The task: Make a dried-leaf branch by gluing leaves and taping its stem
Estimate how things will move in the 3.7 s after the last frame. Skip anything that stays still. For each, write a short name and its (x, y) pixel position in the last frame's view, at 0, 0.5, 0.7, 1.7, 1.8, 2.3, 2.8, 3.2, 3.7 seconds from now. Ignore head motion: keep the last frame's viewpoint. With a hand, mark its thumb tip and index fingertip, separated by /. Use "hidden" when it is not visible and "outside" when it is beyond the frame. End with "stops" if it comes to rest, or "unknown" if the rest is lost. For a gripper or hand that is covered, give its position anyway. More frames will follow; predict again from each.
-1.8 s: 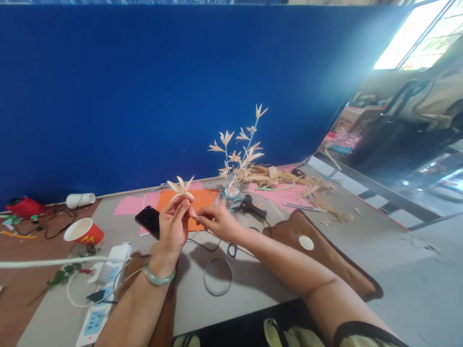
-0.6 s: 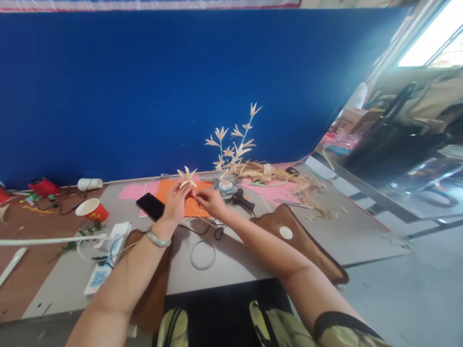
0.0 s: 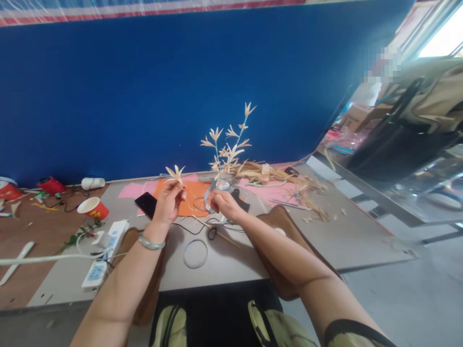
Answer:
small dried-leaf flower sprig: (176, 176) (187, 173) (185, 176) (179, 181) (178, 181) (176, 178) (171, 178) (178, 180) (181, 182)
light blue ribbon tape: (208, 198) (210, 193) (210, 193) (207, 197) (207, 196) (192, 199) (185, 199) (187, 196) (190, 193)
left hand: (183, 183)/(180, 183) (189, 180)/(189, 183) (187, 183)/(186, 186) (179, 187)/(179, 190) (179, 187)/(179, 189) (177, 186)/(177, 189) (173, 184)/(172, 187) (177, 186)/(177, 188) (181, 189)/(180, 191)
right hand: (215, 198)/(215, 206) (222, 200)/(223, 204) (229, 191)/(231, 201) (215, 210)/(216, 204) (212, 207)/(212, 206) (188, 193)/(188, 193) (182, 189)/(182, 186) (185, 181)/(185, 178) (192, 181)/(191, 180)

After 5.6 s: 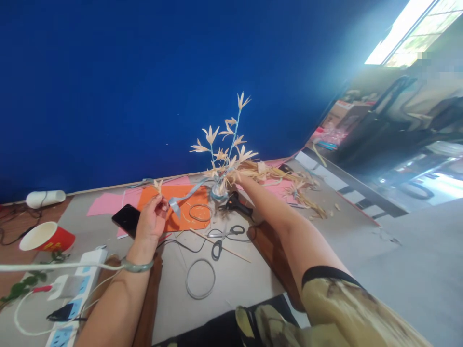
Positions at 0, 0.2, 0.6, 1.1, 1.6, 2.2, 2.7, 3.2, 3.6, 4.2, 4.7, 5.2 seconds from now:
small dried-leaf flower sprig: (159, 187) (159, 187) (158, 189) (158, 189) (160, 189) (161, 190) (161, 188) (166, 189) (169, 190) (177, 190) (181, 193) (191, 196)
light blue ribbon tape: (184, 198) (183, 195) (191, 196) (226, 187) (234, 221) (231, 214) (232, 214) (233, 218) (214, 234) (211, 229) (208, 226) (212, 229)
left hand: (161, 195)/(161, 198) (162, 196)/(161, 198) (162, 196)/(160, 198) (162, 197)/(161, 198) (163, 197)/(162, 198) (164, 198)/(163, 198) (165, 197)/(163, 200) (169, 199)/(167, 200) (173, 201)/(169, 200) (178, 202)/(178, 201) (182, 204)/(182, 206) (191, 207)/(189, 212)

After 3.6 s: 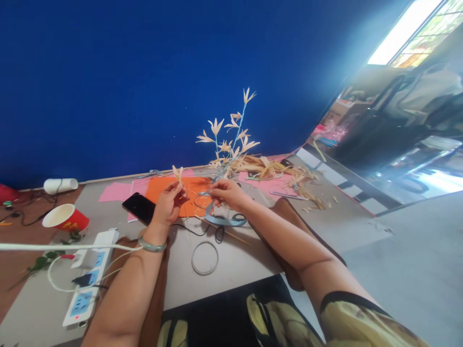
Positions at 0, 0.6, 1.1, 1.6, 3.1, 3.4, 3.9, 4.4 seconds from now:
small dried-leaf flower sprig: (179, 175) (186, 176) (190, 178) (199, 181) (199, 180) (199, 180) (175, 171) (171, 173)
light blue ribbon tape: (219, 216) (217, 212) (214, 209) (218, 210) (217, 208) (216, 207) (205, 200) (202, 196)
left hand: (183, 185)/(179, 185) (188, 186)/(186, 187) (191, 187)/(190, 190) (199, 190)/(197, 196) (200, 190)/(198, 189) (200, 190)/(199, 190) (178, 180)/(176, 184) (176, 180)/(173, 184)
right hand: (207, 191)/(210, 192) (201, 182)/(205, 184) (200, 181)/(203, 186) (202, 183)/(204, 189) (201, 186)/(204, 187) (201, 186)/(204, 187) (230, 184)/(226, 191) (251, 204)/(248, 200)

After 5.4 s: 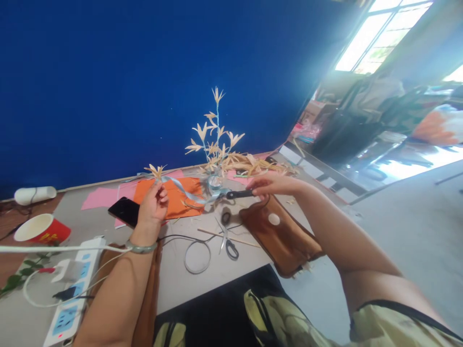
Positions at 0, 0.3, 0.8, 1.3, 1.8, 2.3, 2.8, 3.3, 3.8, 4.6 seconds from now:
small dried-leaf flower sprig: (157, 173) (158, 173) (169, 175) (175, 177) (178, 177) stops
black hot glue gun: (239, 195) (239, 188) (233, 189) (216, 194) (200, 191) stops
left hand: (162, 182)/(159, 184) (163, 182)/(161, 185) (173, 185)/(170, 187) (179, 187)/(176, 188) (182, 189)/(181, 188) stops
right hand: (253, 193)/(247, 191) (258, 191)/(249, 189) (249, 211)/(236, 205) (209, 207)/(208, 206) (197, 199)/(201, 205) (195, 197)/(203, 206) (195, 196)/(202, 205) (196, 197)/(202, 201) stops

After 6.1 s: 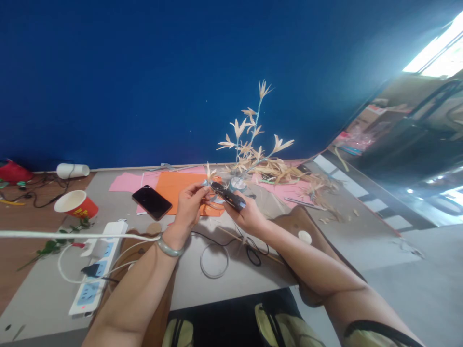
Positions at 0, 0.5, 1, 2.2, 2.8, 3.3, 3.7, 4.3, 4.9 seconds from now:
small dried-leaf flower sprig: (209, 173) (209, 173) (209, 173) (210, 174) (205, 173) (208, 175) (216, 178) (214, 178) (221, 182)
light blue ribbon tape: (213, 200) (214, 199) (214, 199) (215, 199) (217, 196) (221, 199) (233, 201) (222, 200) (223, 198)
black hot glue gun: (229, 197) (230, 197) (230, 196) (229, 197) (275, 226) (287, 188) (286, 190) stops
left hand: (210, 187)/(209, 187) (210, 187)/(209, 188) (210, 188)/(209, 188) (211, 188)/(209, 188) (208, 187)/(203, 188) (211, 190)/(207, 189) (217, 194)/(213, 192) (215, 192)/(214, 189) (219, 194)/(218, 191)
right hand: (225, 203)/(230, 205) (226, 202)/(229, 204) (226, 203)/(230, 205) (226, 204)/(231, 206) (266, 230)/(270, 230) (282, 195)/(293, 191) (261, 196)/(263, 186) (216, 187)/(213, 187) (219, 186)/(221, 188)

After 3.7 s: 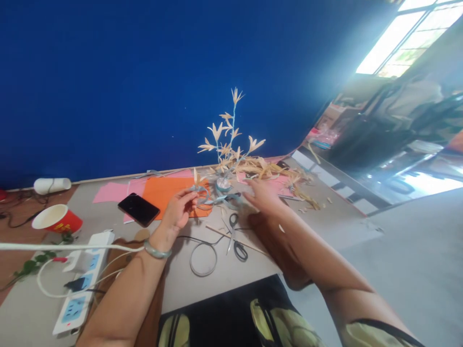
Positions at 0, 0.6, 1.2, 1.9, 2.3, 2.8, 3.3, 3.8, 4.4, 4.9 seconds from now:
light blue ribbon tape: (214, 200) (204, 199) (205, 197) (202, 198) (202, 199) (203, 199) (201, 200) stops
right hand: (242, 192)/(244, 183) (197, 188)/(195, 188) (201, 186)/(203, 188) (201, 189)/(206, 191) (201, 190)/(206, 193) (201, 190)/(205, 194) stops

